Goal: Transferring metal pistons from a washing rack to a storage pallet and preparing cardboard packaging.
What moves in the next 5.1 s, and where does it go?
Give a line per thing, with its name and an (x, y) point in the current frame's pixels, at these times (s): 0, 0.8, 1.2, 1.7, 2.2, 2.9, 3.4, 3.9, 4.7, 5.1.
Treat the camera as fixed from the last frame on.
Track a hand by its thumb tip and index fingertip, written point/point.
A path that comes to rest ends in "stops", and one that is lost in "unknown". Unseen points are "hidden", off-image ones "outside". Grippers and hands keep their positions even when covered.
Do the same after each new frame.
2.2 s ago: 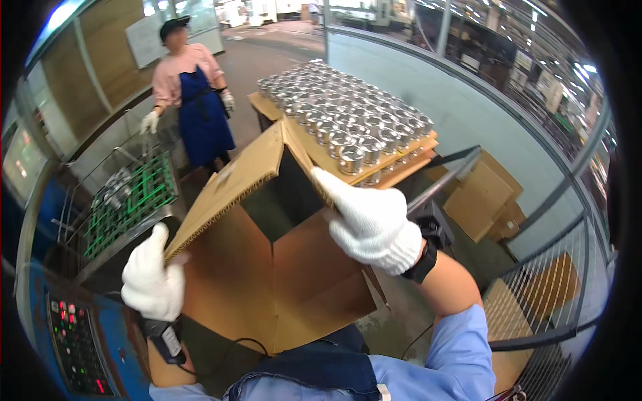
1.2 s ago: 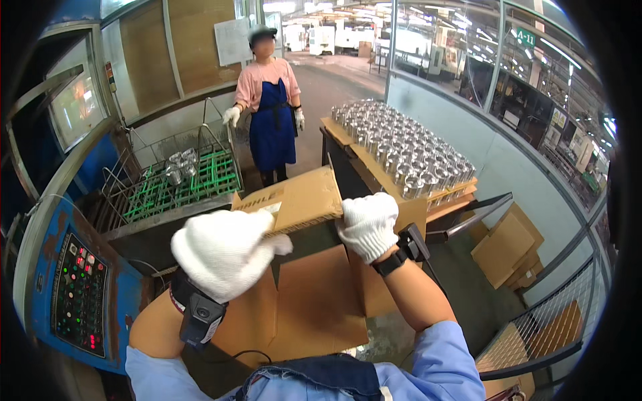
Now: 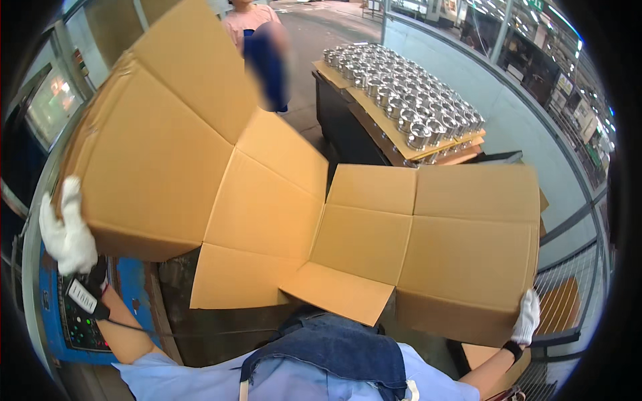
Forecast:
large brown cardboard box sheet: (256, 206) (232, 164) (221, 143) (321, 211) (327, 186) (385, 214) (320, 128) (335, 83) (482, 114) (470, 111)
small brown cardboard piece: hidden hidden hidden hidden (470, 251) (487, 287) (492, 309) (511, 230) (516, 192) (517, 196)
right hand: (530, 291)/(533, 287) (429, 194)/(482, 148) (358, 166)/(383, 140) (424, 229)/(441, 137) (451, 207)/(474, 171) (449, 285)/(457, 282) (518, 315)/(523, 323) (536, 245)/(537, 252) (539, 203)/(541, 205) (528, 221)/(534, 229)

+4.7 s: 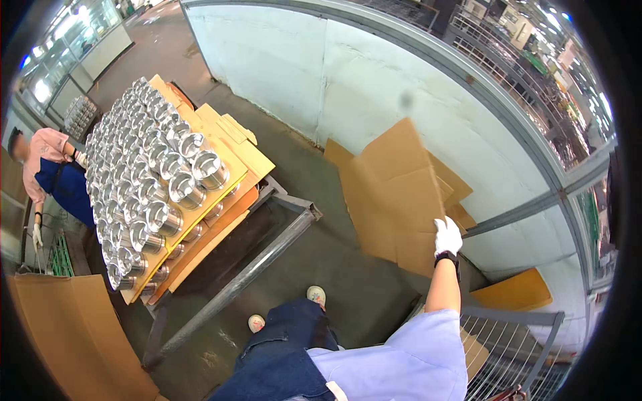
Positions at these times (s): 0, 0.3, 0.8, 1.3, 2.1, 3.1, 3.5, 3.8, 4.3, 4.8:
large brown cardboard box sheet: (75, 339) (70, 343) (64, 348) (59, 352) (107, 139) (126, 155) stops
small brown cardboard piece: (393, 198) (406, 193) (395, 190) stops
right hand: (439, 221)/(445, 217) (421, 245)/(439, 247) (210, 303)/(174, 178) (42, 336)/(42, 316) (127, 147)/(133, 149) (143, 185)/(151, 189) (80, 278)/(92, 278) (76, 324)/(79, 316) (66, 294)/(70, 288) (59, 300)/(61, 292)

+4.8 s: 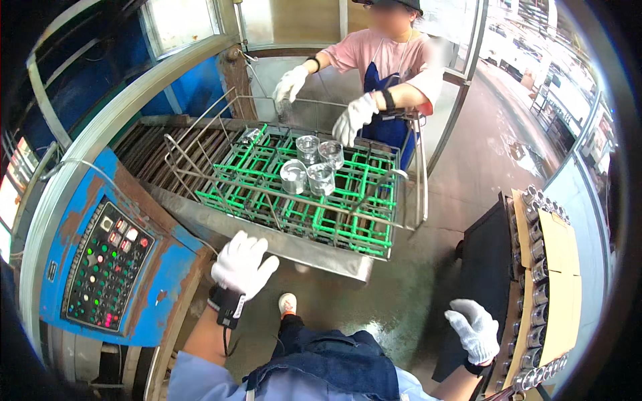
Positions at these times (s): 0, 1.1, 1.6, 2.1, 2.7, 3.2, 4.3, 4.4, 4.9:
pair of shiny metal pistons: (307, 177) (319, 183) (282, 146) (476, 370) (530, 397) (549, 349) (559, 346) (559, 346) hidden
left hand: (274, 261)/(263, 245) (261, 196)/(248, 204) (254, 200)/(241, 205) (296, 222)/(291, 207) (416, 317)/(413, 312) (481, 304)/(475, 301) (400, 377)/(389, 373) (383, 378)/(374, 373) outside
right hand: (450, 315)/(457, 306) (318, 179)/(323, 177) (291, 153)/(297, 140) (474, 374)/(484, 369) (531, 397)/(532, 397) (554, 345)/(553, 344) (536, 371)/(541, 364) (521, 372)/(524, 365) (314, 358)/(317, 340)

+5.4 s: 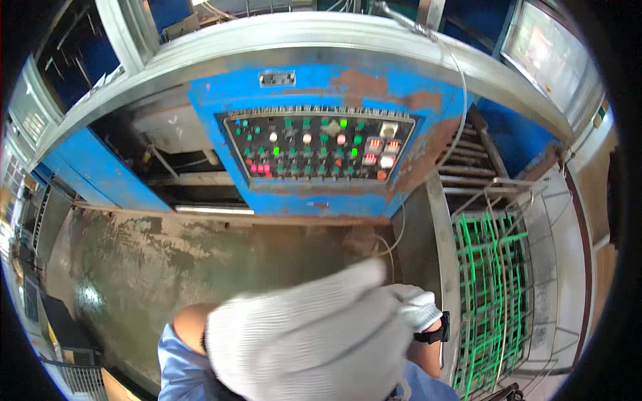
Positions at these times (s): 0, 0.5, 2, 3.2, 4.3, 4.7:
left hand: (406, 334)/(391, 334) (226, 173)/(237, 160) (269, 155)/(267, 160) stops
right hand: (382, 300)/(384, 293) (306, 184)/(307, 179) (264, 140)/(262, 135) (263, 140)/(260, 137) (266, 142)/(262, 140) (269, 144)/(265, 141)

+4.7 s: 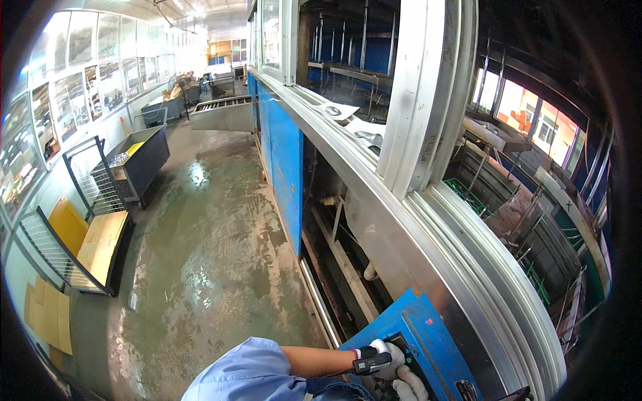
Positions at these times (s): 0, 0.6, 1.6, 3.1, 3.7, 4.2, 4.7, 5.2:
left hand: (392, 371)/(384, 369) (392, 372)/(382, 371) (380, 370)/(377, 365) (389, 358)/(379, 357) (395, 362)/(389, 364) (403, 360)/(408, 360) (406, 362)/(405, 362) (409, 356)/(417, 358)
right hand: (399, 383)/(402, 372) (396, 384)/(399, 371) (388, 374)/(389, 367) (389, 364)/(402, 356) unknown

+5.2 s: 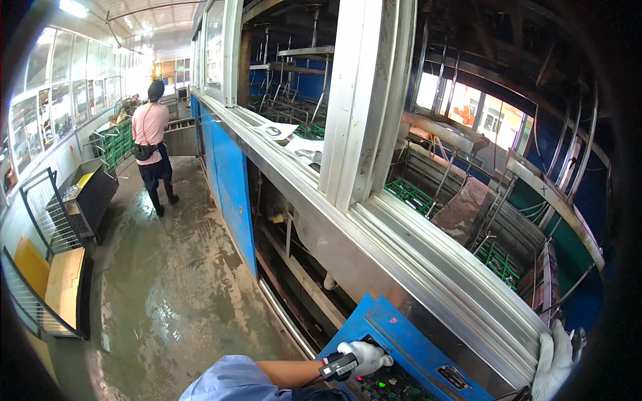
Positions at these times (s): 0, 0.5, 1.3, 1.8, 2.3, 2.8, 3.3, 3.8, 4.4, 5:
left hand: (387, 356)/(395, 356) (373, 358)/(385, 357) (381, 360)/(382, 361) (380, 360)/(383, 359) (379, 359)/(383, 357) (375, 361)/(372, 366) (375, 361)/(369, 364) (376, 360)/(372, 366) (375, 354)/(373, 376) (372, 348)/(371, 369)
right hand: (548, 339)/(553, 329) (547, 338)/(555, 326) (545, 340)/(551, 329) (548, 344)/(556, 331) (547, 344)/(556, 330) (540, 347)/(557, 332) (538, 345)/(556, 329) (537, 344)/(556, 329) (536, 343)/(555, 329) (530, 334)/(550, 320)

